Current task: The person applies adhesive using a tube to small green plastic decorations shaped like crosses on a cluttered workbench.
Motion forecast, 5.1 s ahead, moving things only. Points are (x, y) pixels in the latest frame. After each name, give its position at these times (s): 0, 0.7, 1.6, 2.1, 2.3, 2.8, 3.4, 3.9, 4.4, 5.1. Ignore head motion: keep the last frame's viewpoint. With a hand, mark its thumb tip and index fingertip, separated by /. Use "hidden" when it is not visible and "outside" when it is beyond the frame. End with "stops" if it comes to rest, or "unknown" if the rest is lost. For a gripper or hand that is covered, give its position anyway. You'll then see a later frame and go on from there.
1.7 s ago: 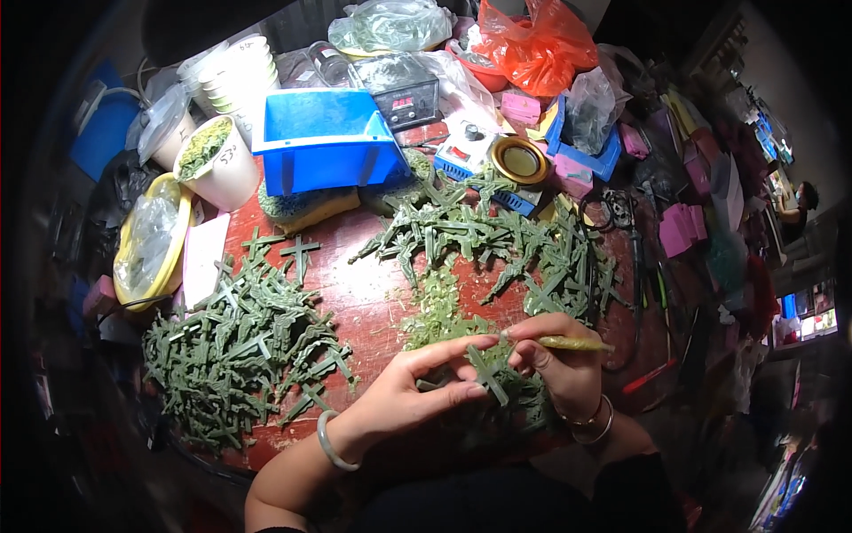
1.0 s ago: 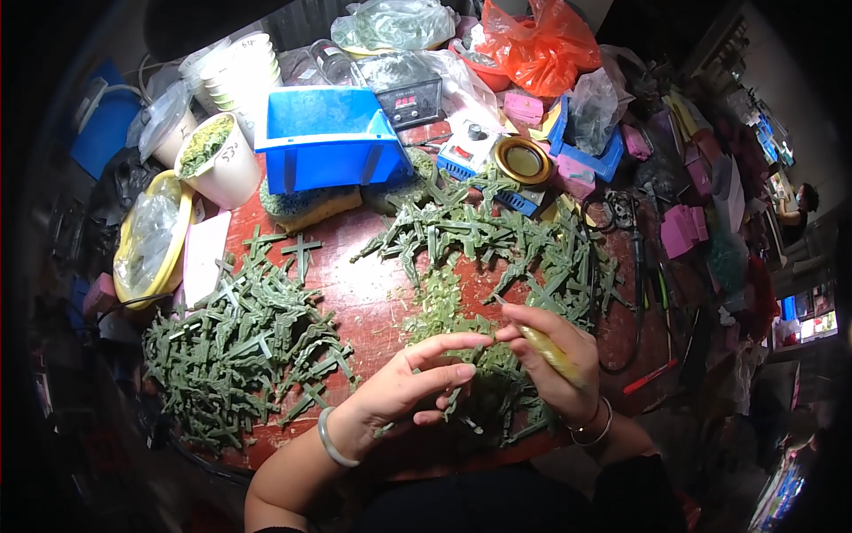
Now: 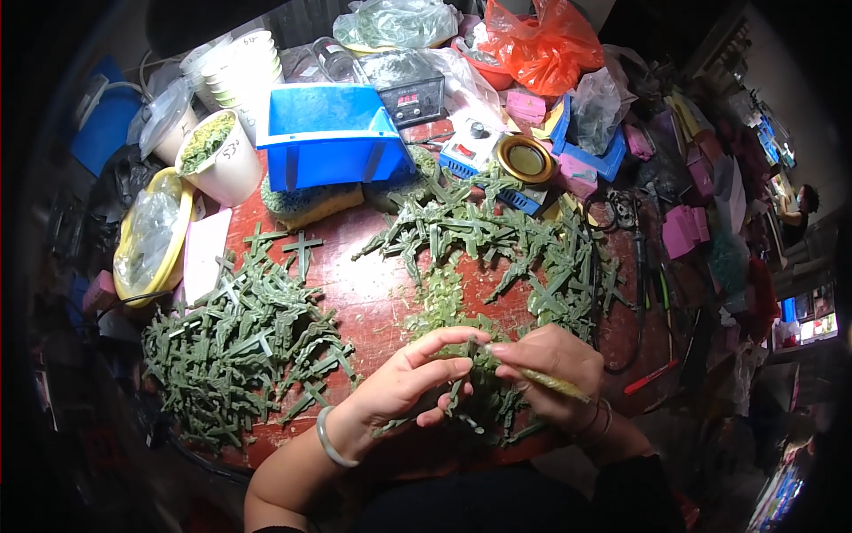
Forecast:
yellow pen-shaped tool with pointed tip: (549, 381) (556, 367) (548, 381) (572, 355) (568, 354) (555, 387) (553, 390) (551, 401) (553, 402) (555, 412)
green plastic cross: (461, 374) (459, 374) (458, 372) (461, 366) (459, 362) (449, 372) (436, 371) (438, 370) (448, 370) (449, 378)
green plastic cross: (395, 424) (393, 426) (390, 427) (391, 420) (391, 417) (392, 411) (386, 402) (389, 400) (394, 412) (391, 422)
left hand: (463, 364)/(481, 338) (463, 363)/(479, 332) (461, 364)/(479, 331) (460, 362)/(481, 325) (458, 363)/(479, 328) (442, 363)/(467, 327) (425, 361)/(462, 335) (425, 358)/(464, 332) (434, 362)/(472, 335) (438, 372)/(473, 340)
right hand: (502, 367)/(501, 347) (510, 360)/(512, 335) (506, 365)/(506, 344) (528, 350)/(534, 327) (525, 349)/(531, 325) (502, 382)/(504, 360) (503, 377)/(505, 353) (504, 373)/(501, 353) (505, 386)/(508, 367) (505, 393)/(506, 373)

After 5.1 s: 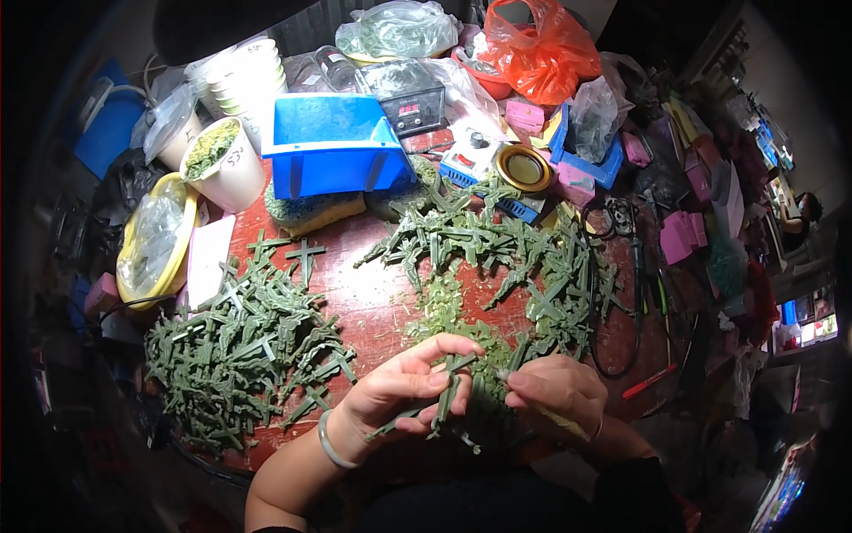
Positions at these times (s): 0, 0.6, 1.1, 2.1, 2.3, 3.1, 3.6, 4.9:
yellow pen-shaped tool with pointed tip: (554, 416) (552, 418) (537, 371) (544, 383) (550, 383) (550, 347) (552, 347) (555, 389)
green plastic cross: (450, 382) (453, 385) (474, 385) (467, 373) (475, 372) (470, 380) (466, 375) (468, 373)
left hand: (440, 376)/(473, 346) (442, 382)/(476, 349) (477, 388)/(485, 345) (480, 383)/(492, 349) (481, 384)/(495, 344) (477, 391)/(497, 361) (470, 386)/(487, 357) (474, 387)/(492, 346)
right hand: (504, 397)/(506, 377) (502, 396)/(505, 376) (499, 365)/(494, 347) (504, 377)/(503, 355) (512, 375)/(513, 353) (527, 353)/(508, 340) (531, 355)/(514, 341) (512, 378)/(512, 356)

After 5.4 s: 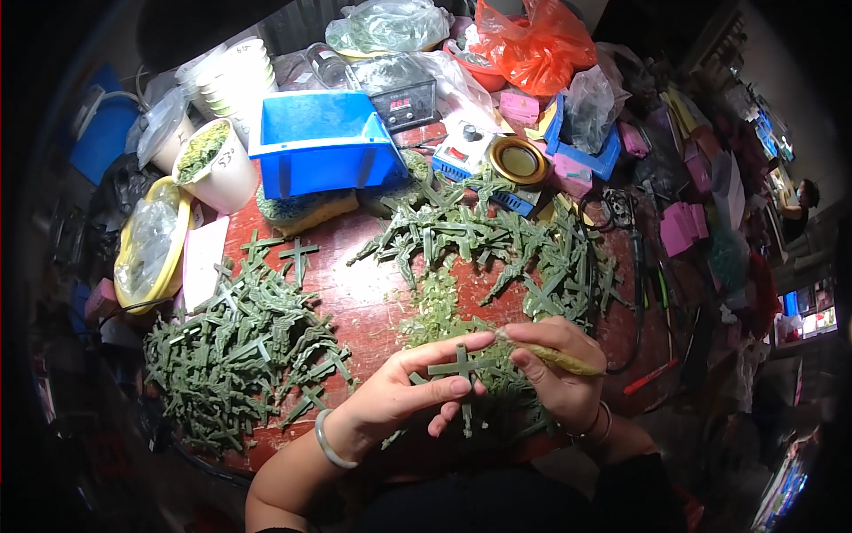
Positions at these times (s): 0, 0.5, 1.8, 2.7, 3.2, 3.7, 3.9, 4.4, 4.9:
yellow pen-shaped tool with pointed tip: (554, 357) (551, 374) (543, 381) (543, 387) (536, 387) (542, 382) (545, 379) (546, 367) (546, 355)
green plastic cross: (465, 377) (465, 372) (459, 363) (460, 368) (460, 368) (460, 368) (460, 368) (456, 361) (417, 359)
green plastic cross: (397, 433) hidden (405, 428) (401, 425) (401, 431) (401, 430) (401, 429) (402, 415) (398, 409)
left hand: (466, 384)/(484, 337) (474, 385)/(489, 348) (468, 373)/(483, 345) (465, 374)/(482, 347) (467, 378)/(482, 353) (467, 379)/(483, 355) (467, 379)/(482, 356) (455, 357)/(476, 339) (429, 330)/(448, 338)
right hand: (511, 363)/(507, 340) (511, 371)/(508, 348) (504, 369)/(501, 346) (500, 377)/(494, 355) (500, 380)/(496, 357) (505, 379)/(500, 356) (505, 380)/(501, 356) (530, 370)/(502, 359) (530, 364)/(504, 358)

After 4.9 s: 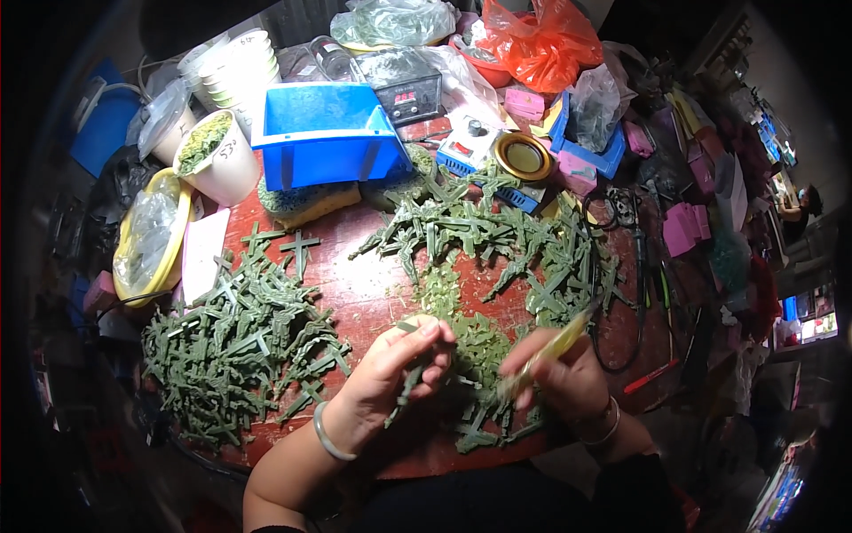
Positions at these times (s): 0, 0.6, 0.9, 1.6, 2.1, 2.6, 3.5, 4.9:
yellow pen-shaped tool with pointed tip: (549, 352) (522, 344) (536, 363) (528, 363) (547, 370) (566, 353) (562, 352) (539, 407)
green plastic cross: (418, 354) (406, 375) (421, 354) (422, 355) (424, 366) (427, 372) (426, 373) (431, 365)
green plastic cross: (514, 268) (485, 281) (482, 331) (458, 342) (472, 357) (477, 365) (477, 364) (462, 366)
left hand: (430, 326)/(450, 334) (438, 337)/(444, 345) (449, 344)/(462, 323) (455, 353)/(461, 321) (461, 368)/(474, 322) (465, 375)/(484, 331) (467, 380)/(482, 330) (465, 370)/(472, 342)
right hand: (532, 361)/(506, 355) (502, 337)/(499, 314) (503, 356)/(504, 345) (489, 373)/(488, 355) (516, 372)/(510, 329) (516, 356)/(516, 335) (508, 361)/(508, 338) (500, 411)/(482, 386)

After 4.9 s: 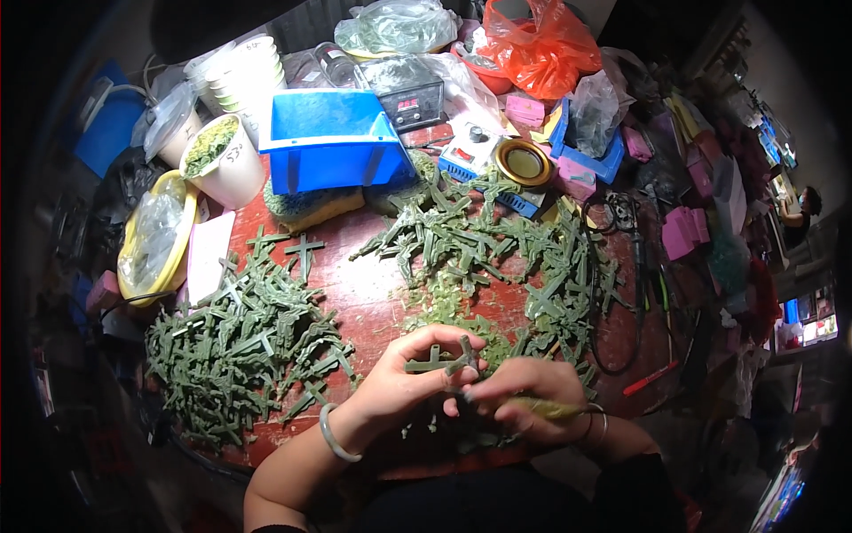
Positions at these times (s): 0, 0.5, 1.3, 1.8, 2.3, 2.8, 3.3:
yellow pen-shaped tool with pointed tip: (538, 406) (537, 390) (550, 387) (544, 397) (540, 398) (541, 395) (534, 396)
left hand: (465, 371)/(472, 344) (461, 371)/(471, 345) (465, 371)/(471, 355) (465, 371)/(472, 354) (465, 379)/(480, 360) (465, 375)/(474, 357) (464, 372)/(472, 357)
right hand: (499, 411)/(481, 387) (494, 402)/(481, 374) (501, 377)/(498, 358) (491, 402)/(486, 381) (489, 399)/(487, 377) (486, 406)/(482, 387) (485, 401)/(479, 382)

